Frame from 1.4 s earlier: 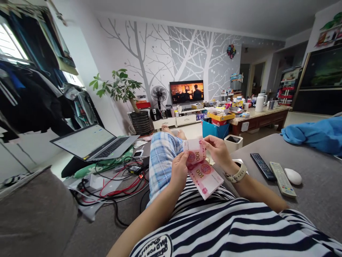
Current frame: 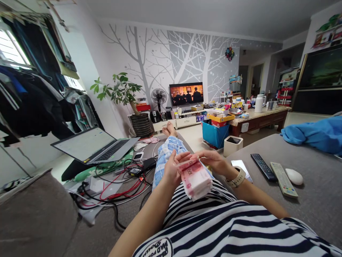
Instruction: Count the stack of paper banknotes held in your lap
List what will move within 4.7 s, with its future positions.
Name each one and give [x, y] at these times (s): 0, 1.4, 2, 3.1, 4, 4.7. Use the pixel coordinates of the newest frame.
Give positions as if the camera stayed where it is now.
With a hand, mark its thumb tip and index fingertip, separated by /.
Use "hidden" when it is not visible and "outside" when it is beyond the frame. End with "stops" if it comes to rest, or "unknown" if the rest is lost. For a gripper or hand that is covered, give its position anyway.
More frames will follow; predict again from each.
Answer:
stack of paper banknotes: [194, 178] [187, 171] [176, 167] [173, 165] [178, 167] [179, 167]
left hand: [177, 150]/[190, 152] [185, 164]/[189, 160] [176, 163]/[182, 157] [173, 161]/[175, 154] [178, 162]/[181, 153] [179, 162]/[182, 153]
right hand: [200, 160]/[194, 160] [188, 165]/[190, 160] [187, 181]/[179, 178] [187, 180]/[184, 176] [189, 182]/[191, 174] [189, 182]/[191, 172]

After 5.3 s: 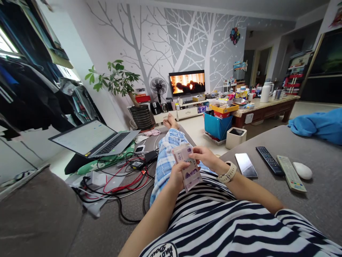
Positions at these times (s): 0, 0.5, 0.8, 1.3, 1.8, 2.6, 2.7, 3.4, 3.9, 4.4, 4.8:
stack of paper banknotes: [187, 166] [203, 153] [204, 159] [207, 161] [206, 161] [205, 163] [206, 163] [195, 159] stops
left hand: [189, 164]/[193, 155] [194, 159]/[189, 150] [201, 161]/[202, 155] [204, 164]/[207, 164] [208, 171]/[210, 178] [200, 163]/[201, 161] [200, 163]/[202, 162] [193, 162]/[195, 161] [192, 161]/[196, 160] stops
right hand: [187, 155]/[188, 157] [207, 148]/[208, 152] [208, 157]/[209, 160] [209, 157]/[208, 157] [205, 155]/[202, 156] [209, 159]/[194, 156] [208, 160]/[194, 156] [205, 157]/[207, 155] [205, 158]/[208, 164] [207, 163]/[204, 168] [207, 163]/[205, 169]

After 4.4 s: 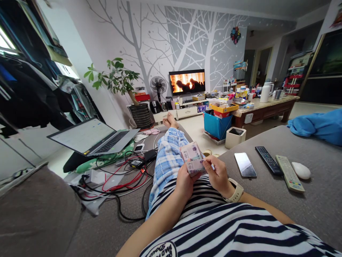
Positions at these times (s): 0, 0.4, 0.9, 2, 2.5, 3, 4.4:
stack of paper banknotes: [193, 158] [193, 159] [196, 167] stops

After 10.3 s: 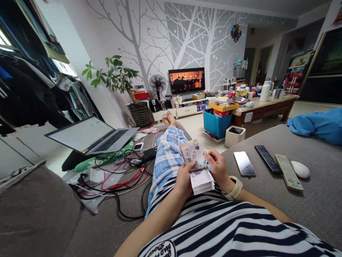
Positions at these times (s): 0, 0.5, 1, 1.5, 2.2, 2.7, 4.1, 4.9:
left hand: [197, 162]/[195, 158] [191, 157]/[195, 155] [193, 158]/[196, 156] [191, 159]/[196, 158] [193, 159]/[196, 161] [192, 157]/[196, 158] [194, 159]/[196, 158] [195, 160]/[196, 162]

